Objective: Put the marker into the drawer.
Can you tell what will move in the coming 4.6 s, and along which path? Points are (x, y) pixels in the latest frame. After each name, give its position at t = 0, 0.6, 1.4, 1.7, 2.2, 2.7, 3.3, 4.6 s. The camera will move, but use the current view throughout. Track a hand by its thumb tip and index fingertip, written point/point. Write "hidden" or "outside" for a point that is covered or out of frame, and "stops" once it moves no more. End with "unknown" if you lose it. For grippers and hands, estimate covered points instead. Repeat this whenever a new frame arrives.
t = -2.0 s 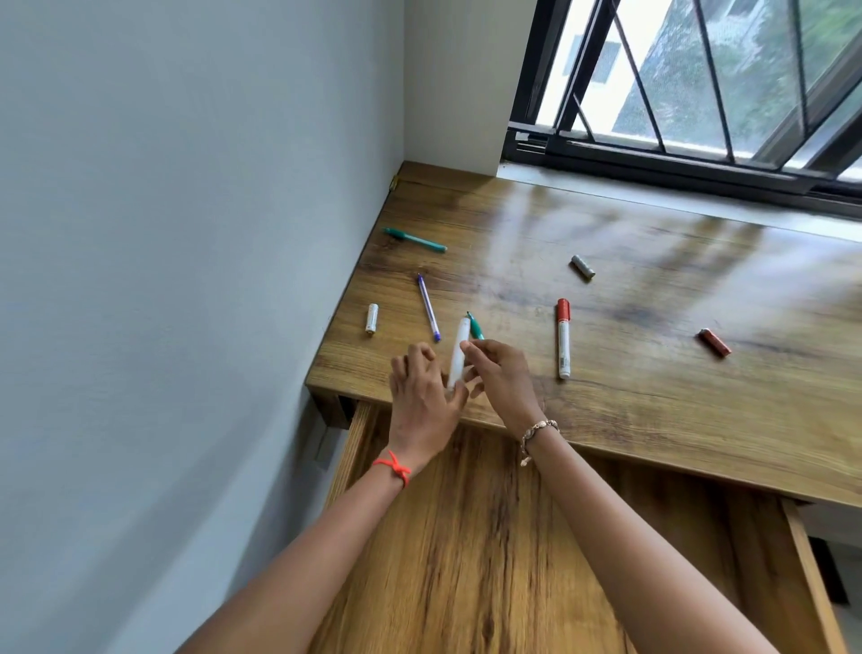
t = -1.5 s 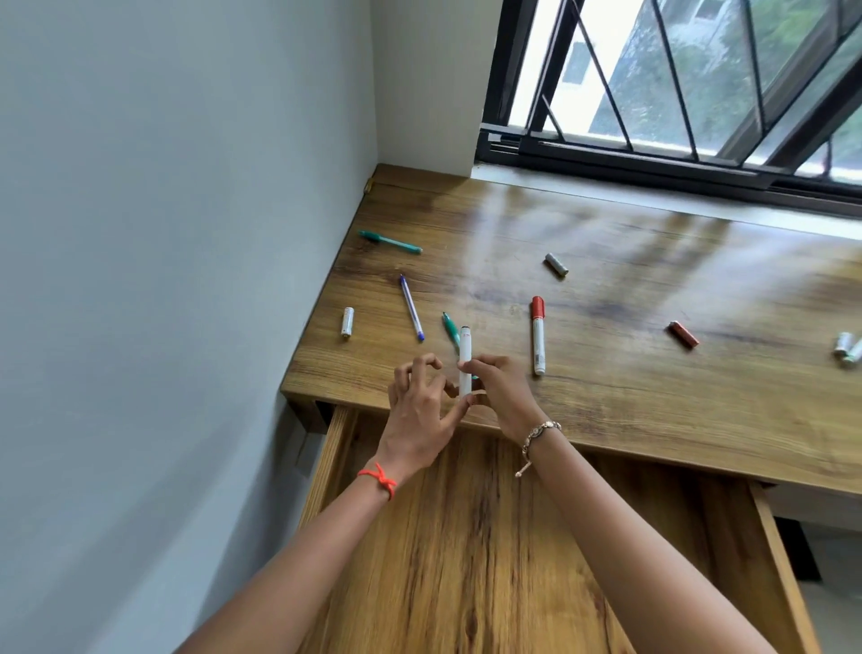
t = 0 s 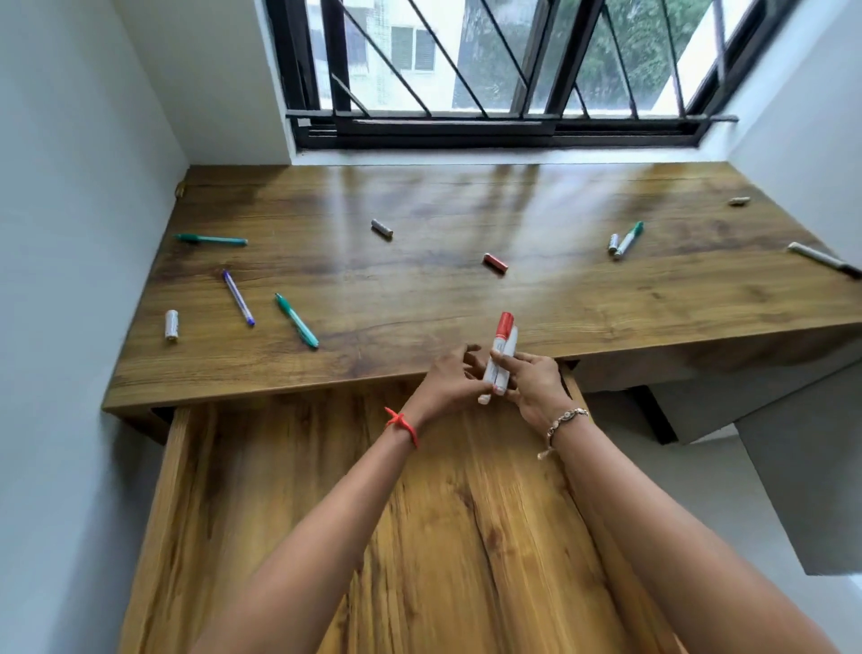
all-white marker: (506, 361) (738, 437) (738, 324) (740, 302) (714, 272) (711, 254) (687, 223) (687, 224)
red-capped marker: (497, 353) (734, 431) (735, 319) (738, 297) (712, 266) (709, 248) (685, 218) (684, 225)
green-capped marker: (628, 240) (628, 240) (628, 240) (628, 240) (628, 240) (628, 240) (628, 240) (651, 254)
black-capped marker: (823, 259) (823, 259) (823, 259) (823, 259) (823, 259) (820, 258) (789, 215) (688, 234)
left hand: (494, 386)/(481, 347) (745, 431)/(738, 429) (752, 318)/(732, 316) (751, 297)/(733, 296) (728, 268)/(706, 266) (724, 250)/(703, 250) (694, 228)/(687, 226) (701, 224)/(690, 226)
right hand: (487, 355)/(488, 357) (749, 425)/(720, 428) (815, 342)/(800, 351) (834, 317)/(823, 333) (836, 282)/(828, 271) (840, 259)/(825, 256) (798, 218)/(785, 212) (699, 236)/(677, 230)

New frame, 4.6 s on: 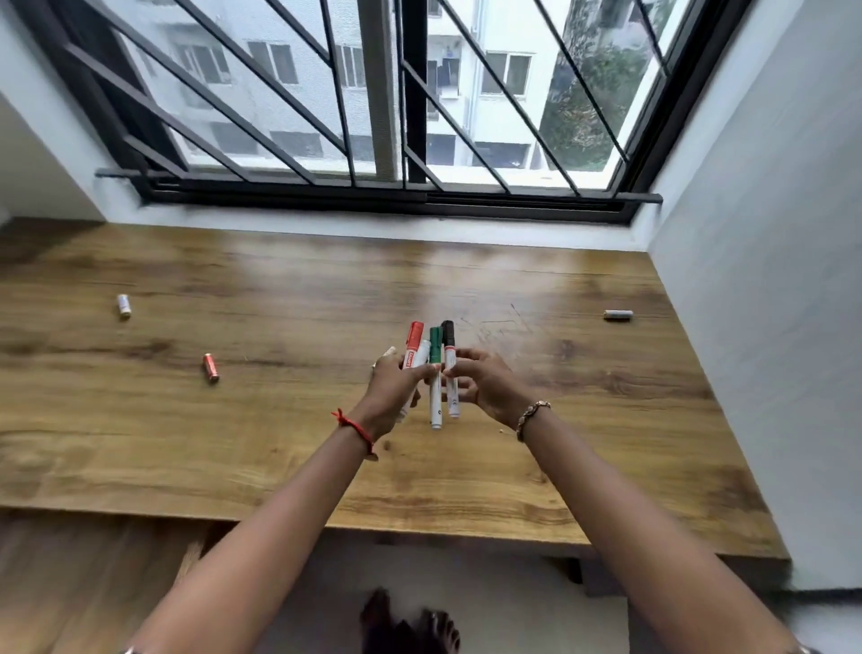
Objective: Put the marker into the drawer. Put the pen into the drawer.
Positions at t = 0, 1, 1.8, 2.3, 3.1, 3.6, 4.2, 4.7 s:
all-white marker: (420, 361) outside outside outside outside outside outside outside
red-capped marker: (408, 364) (95, 643) outside outside outside outside outside outside
green-capped marker: (435, 378) (142, 626) outside outside outside outside outside outside
black-capped marker: (451, 368) (144, 622) outside outside outside outside outside outside
left hand: (438, 365)/(431, 363) outside/(104, 632) outside outside outside outside outside outside
right hand: (445, 378)/(438, 359) outside/(109, 637) outside outside outside outside outside outside

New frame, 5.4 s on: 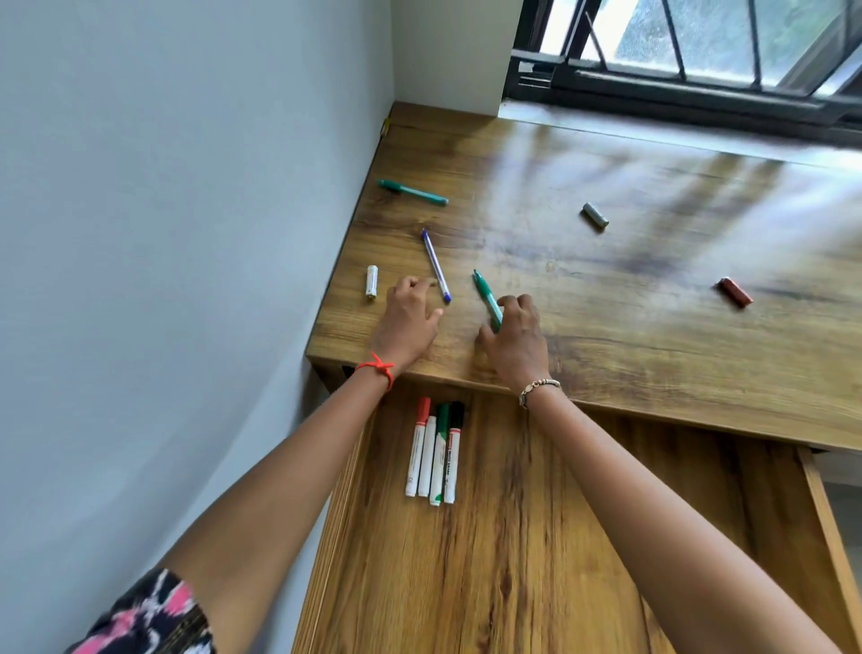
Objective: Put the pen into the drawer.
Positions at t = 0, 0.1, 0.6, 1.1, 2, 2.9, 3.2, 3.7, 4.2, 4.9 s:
teal pen: (490, 302) (494, 303) (517, 256) (509, 271) (506, 273) (528, 337) (498, 453) (438, 573) (429, 577) (421, 575)
teal pen: (414, 191) (414, 191) (414, 191) (411, 193) (451, 228) (520, 335) (489, 451) (401, 577) (395, 566) (397, 573)
blue pen: (435, 264) (435, 264) (433, 222) (416, 192) (436, 224) (497, 340) (467, 442) (394, 569) (402, 565) (412, 568)
left hand: (440, 307)/(434, 278) (453, 297)/(447, 267) (431, 239)/(423, 230) (438, 187)/(415, 194) (469, 223)/(454, 231) (532, 363)/(523, 365) (496, 465)/(504, 461) (413, 610)/(412, 597) (420, 617)/(411, 609) (411, 610)/(403, 587)
right hand: (489, 322)/(500, 301) (492, 319)/(502, 307) (521, 273)/(523, 272) (518, 274)/(516, 275) (514, 269)/(515, 270) (537, 364)/(534, 359) (513, 498)/(504, 486) (439, 624)/(449, 617) (425, 625)/(439, 626) (424, 632)/(432, 612)

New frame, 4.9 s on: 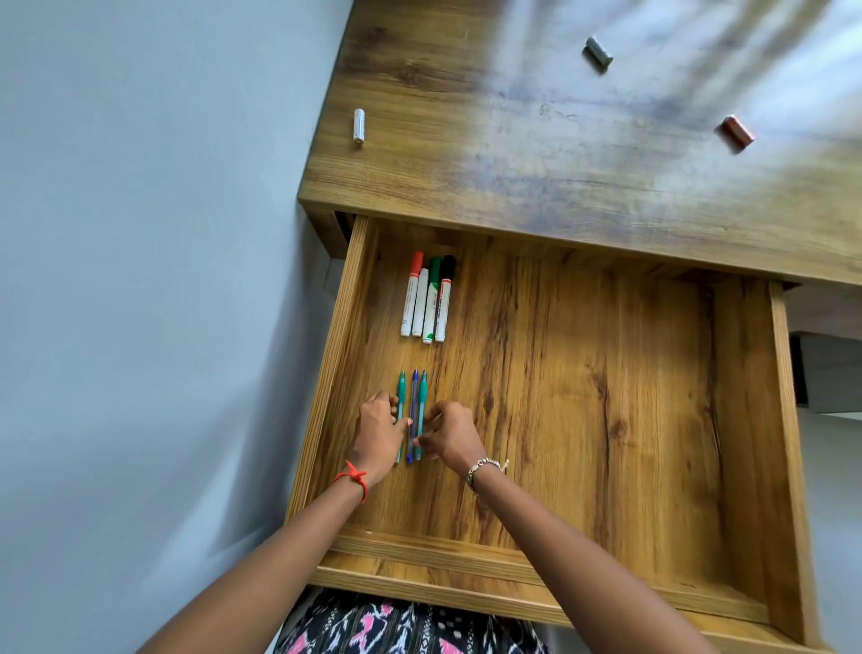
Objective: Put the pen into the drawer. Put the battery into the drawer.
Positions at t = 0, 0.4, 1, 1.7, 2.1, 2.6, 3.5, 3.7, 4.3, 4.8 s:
teal pen: (420, 415) (411, 397) stops
white battery: (358, 127) (358, 127) hidden hidden hidden hidden (487, 95) (530, 90) (632, 129) (643, 218)
thin yellow battery: outside outside outside outside outside outside (487, 86) (527, 83) (624, 125) (630, 209)
grey battery: (598, 51) (598, 51) (598, 51) (598, 51) (598, 51) (598, 51) (588, 66) (635, 52) (644, 144) (652, 232)
red battery: (738, 131) (738, 131) (738, 131) (738, 131) (738, 131) (738, 131) (738, 131) (738, 131) (691, 175) (646, 218)
left hand: (407, 418)/(400, 402) (397, 297)/(393, 278) (368, 116)/(359, 108) outside outside outside/(418, 19) (491, 79)/(501, 73) (534, 69)/(549, 68) (627, 112)/(656, 108) (642, 221)/(656, 196)
right hand: (418, 435)/(425, 421) (436, 341)/(438, 340) (454, 103)/(453, 112) (440, 63)/(471, 52) (441, 59)/(468, 46) (445, 62)/(467, 45) (601, 60)/(589, 67) (652, 65)/(636, 56) (716, 146)/(717, 136) (646, 232)/(637, 207)

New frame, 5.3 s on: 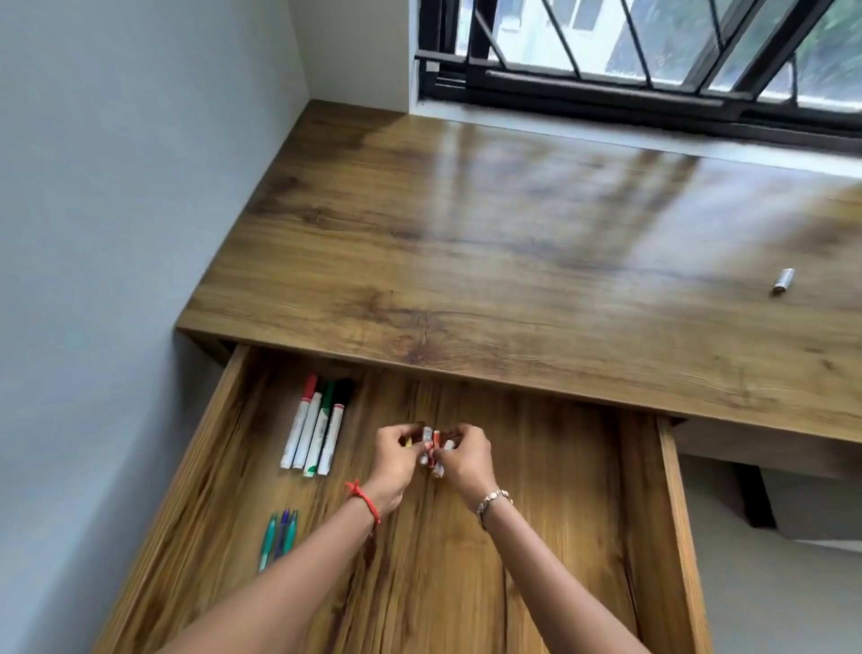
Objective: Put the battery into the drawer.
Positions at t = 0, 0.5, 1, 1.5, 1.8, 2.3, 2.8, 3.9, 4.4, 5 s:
thin yellow battery: (464, 384) (439, 417) (416, 446) stops
silver-white battery: (784, 281) (784, 281) (784, 281) (784, 281) (784, 281) (784, 281) (784, 281) (784, 281) (803, 272) (825, 261)
left hand: (428, 446)/(429, 429) (421, 446)/(420, 424) (411, 467)/(422, 419) (389, 513)/(414, 479) (401, 539)/(420, 512) (463, 576)/(487, 557) (679, 609)/(714, 590) outside (825, 295)/(817, 274) (828, 271)/(825, 270)
right hand: (435, 449)/(439, 438) (437, 450)/(437, 431) (442, 466)/(444, 429) (489, 524)/(475, 489) (514, 566)/(496, 548) (612, 642)/(592, 618) outside outside outside outside

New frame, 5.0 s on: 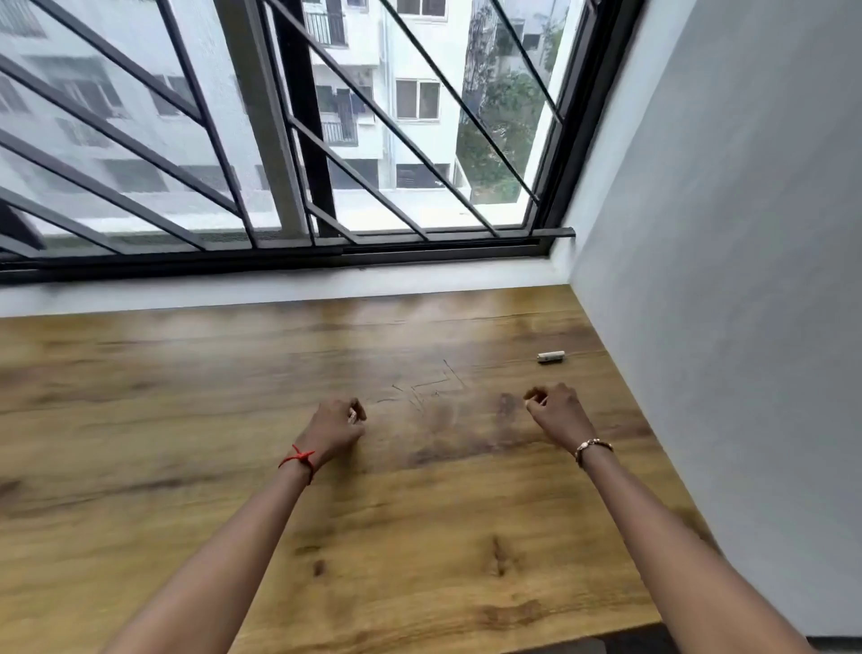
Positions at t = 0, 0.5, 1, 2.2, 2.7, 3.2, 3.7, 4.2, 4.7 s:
silver-white battery: (353, 415) (408, 375) (412, 374) outside outside outside outside outside outside
silver-white battery: (551, 356) (548, 355) (517, 361) outside outside outside outside outside outside
left hand: (354, 426)/(362, 421) (408, 383)/(412, 372) (411, 385)/(417, 371) outside outside outside outside outside outside
right hand: (533, 402)/(525, 405) (534, 365)/(545, 354) (516, 367)/(513, 365) outside outside outside outside outside outside

